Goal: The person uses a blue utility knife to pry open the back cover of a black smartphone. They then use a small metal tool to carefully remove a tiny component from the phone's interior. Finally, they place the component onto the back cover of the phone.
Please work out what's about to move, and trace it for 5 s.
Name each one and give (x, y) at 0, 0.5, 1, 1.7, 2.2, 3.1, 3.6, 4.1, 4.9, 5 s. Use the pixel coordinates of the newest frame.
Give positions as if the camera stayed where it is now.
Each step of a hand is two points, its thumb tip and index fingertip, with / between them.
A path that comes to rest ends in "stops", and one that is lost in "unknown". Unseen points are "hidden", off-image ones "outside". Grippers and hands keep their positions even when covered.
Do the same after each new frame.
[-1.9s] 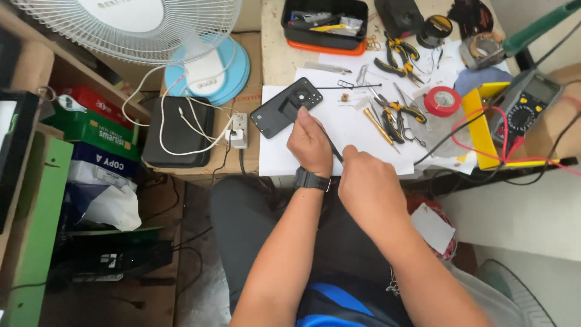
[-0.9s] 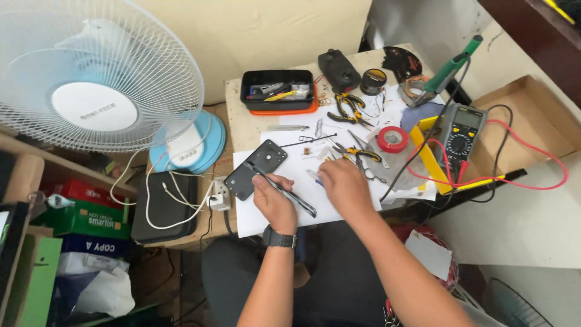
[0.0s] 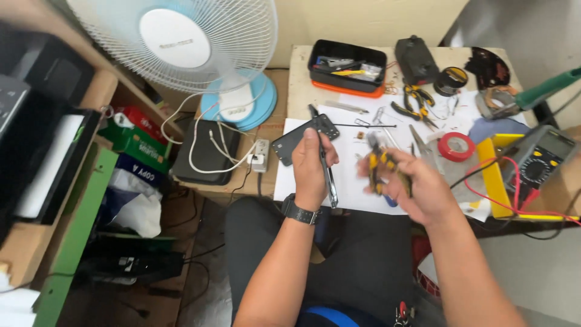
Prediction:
black rectangular phone frame: (323, 157) (315, 165) (321, 168) stops
yellow and black pliers: (385, 165) (341, 204) stops
left hand: (306, 130)/(330, 147) (308, 132)/(327, 158) (317, 136)/(332, 164) (319, 136)/(335, 164) (322, 138)/(338, 165) (324, 140)/(341, 165) (321, 140)/(338, 166) stops
right hand: (399, 167)/(370, 155) (340, 206)/(328, 200) (341, 209)/(328, 203) (343, 209)/(331, 203) stops

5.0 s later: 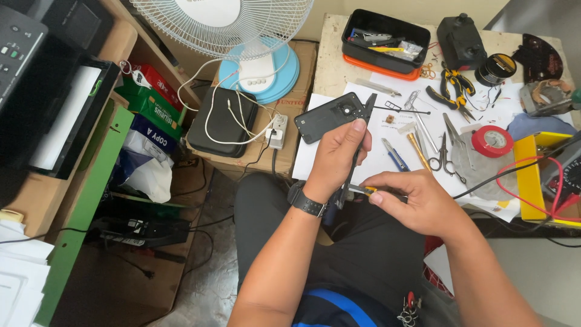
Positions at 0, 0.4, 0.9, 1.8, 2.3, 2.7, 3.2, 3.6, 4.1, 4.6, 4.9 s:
black rectangular phone frame: (357, 151) (357, 152) (363, 152) (360, 149) (396, 90) (430, 81) (444, 98) stops
yellow and black pliers: (376, 191) (374, 191) (374, 192) (378, 190) (446, 160) (512, 162) (500, 162) (419, 170) (420, 159) (425, 156) (427, 153)
tiny dark phone component: hidden hidden hidden (350, 185) (416, 147) (411, 149) (404, 150) (399, 152) (348, 142) (361, 148) (368, 160)
left hand: (359, 119)/(370, 148) (361, 119)/(373, 149) (356, 121)/(374, 151) (364, 115)/(375, 144) (395, 103)/(405, 102) (448, 102)/(459, 94) (452, 110)/(465, 102) (400, 154)/(408, 143) (341, 139)/(352, 137) (355, 145)/(368, 147) (364, 160)/(381, 158)
right hand: (374, 192)/(361, 187) (372, 192)/(358, 186) (370, 194)/(359, 191) (378, 192)/(364, 190) (442, 162)/(433, 155) (506, 167)/(499, 158) (494, 164)/(485, 156) (424, 171)/(408, 170) (421, 163)/(413, 152) (417, 158)/(426, 145) (423, 153)/(423, 143)

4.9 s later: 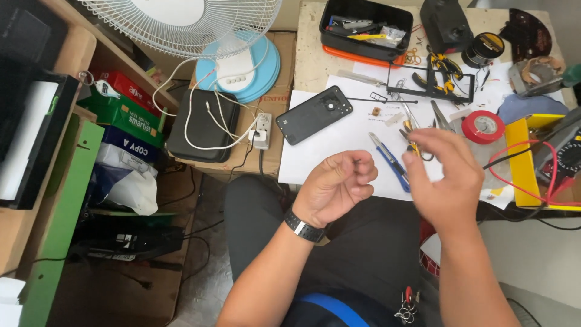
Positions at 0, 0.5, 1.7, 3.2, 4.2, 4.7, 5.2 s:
tiny dark phone component: (354, 162) (368, 183) (357, 176) (354, 174) (355, 170) (352, 166) (361, 154)
left hand: (350, 162)/(368, 158) (359, 184)/(373, 176) (353, 170)/(356, 173) (349, 170)/(352, 175) (349, 168)/(352, 170) (347, 164)/(348, 164) (355, 152)/(357, 154)
right hand: (411, 150)/(411, 138) (380, 180)/(377, 178) (365, 175)/(363, 170) (361, 174)/(359, 176) (391, 159)/(385, 155) (383, 163)/(379, 155) (428, 135)/(424, 127)

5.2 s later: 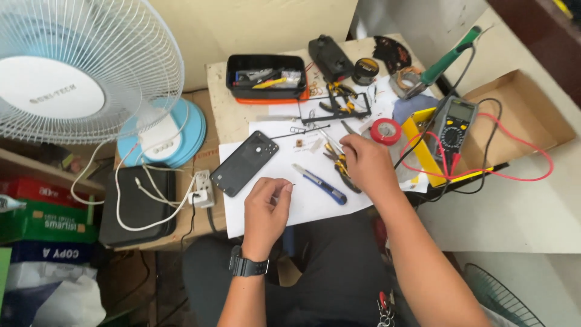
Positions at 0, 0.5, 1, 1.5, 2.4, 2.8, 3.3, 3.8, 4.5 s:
tiny dark phone component: (293, 185) (290, 184) (284, 184) (273, 179) (318, 217) (323, 220) (310, 216) stops
slim silver metal tweezers: (330, 143) (328, 136) (336, 137) (304, 180) (348, 221) (350, 218) (332, 225) (333, 229) (333, 231)
left hand: (288, 185)/(290, 186) (283, 182)/(287, 184) (279, 184)/(281, 186) (267, 180)/(270, 179) (312, 220)/(316, 217) (319, 226)/(322, 226) (304, 221)/(311, 219) stops
right hand: (346, 150)/(341, 144) (337, 141)/(331, 131) (345, 146)/(346, 138) (315, 191)/(305, 189) (329, 209)/(321, 210) (335, 215)/(330, 220) (329, 220)/(319, 207) (326, 221)/(319, 217) (324, 221)/(316, 217)

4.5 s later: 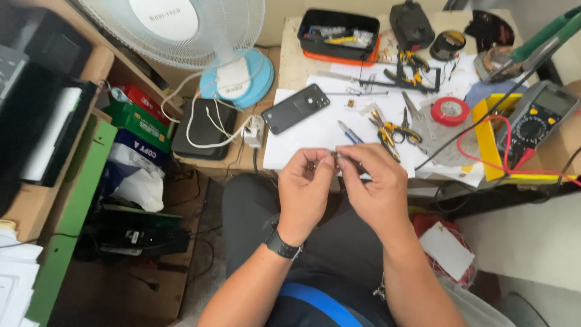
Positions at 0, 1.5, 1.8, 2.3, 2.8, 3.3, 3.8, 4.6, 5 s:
tiny dark phone component: (334, 153) (340, 154) (339, 153) (341, 154) (339, 156) (342, 159) (340, 156) (348, 160) (354, 164)
slim silver metal tweezers: (349, 163) (358, 168) (363, 166) (361, 168) (361, 167) (388, 150) (360, 168) (388, 165) (382, 165)
left hand: (326, 158)/(331, 156) (333, 159)/(338, 158) (336, 157)/(341, 158) (334, 158)/(337, 159) (331, 160)/(337, 161) (336, 166)/(341, 166) (332, 161)/(337, 162) (342, 164)/(348, 166) (349, 167)/(354, 171)
right hand: (345, 157)/(337, 149) (351, 157)/(346, 149) (358, 154)/(353, 147) (351, 156)/(345, 154) (349, 157)/(343, 155) (379, 145)/(372, 138) (350, 158)/(343, 156) (358, 156)/(357, 147) (364, 156)/(357, 157)

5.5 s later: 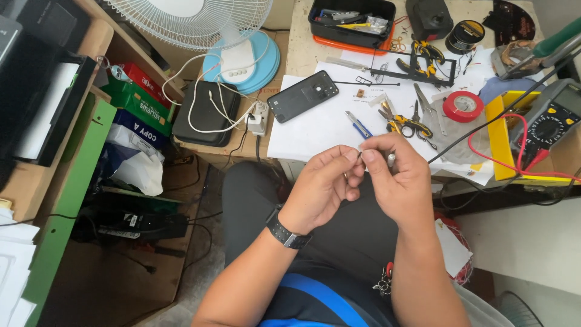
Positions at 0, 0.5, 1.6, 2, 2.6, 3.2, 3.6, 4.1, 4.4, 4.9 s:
tiny dark phone component: (360, 153) (349, 147) (355, 154) (358, 158) (356, 157) (357, 156) (358, 157) (360, 156) (361, 154) (357, 151)
slim silver metal tweezers: (391, 159) (383, 165) (392, 159) (384, 157) (382, 155) (383, 155) (384, 155) (388, 155) (389, 154) (376, 160)
left hand: (355, 153)/(362, 162) (346, 151)/(349, 156) (349, 155)/(353, 161) (353, 160)/(355, 167) (352, 159)/(354, 166) (353, 158)/(355, 165) (354, 158)/(357, 165) (356, 157)/(362, 164) (358, 158)/(363, 164) (352, 157)/(357, 160)
right hand: (375, 146)/(369, 145) (369, 152)/(359, 139) (371, 149)/(364, 145) (369, 150)/(360, 153) (365, 150)/(357, 157) (369, 147)/(361, 152) (365, 151)/(359, 151) (370, 149)/(363, 152) (373, 148)/(366, 150) (372, 156)/(361, 131)

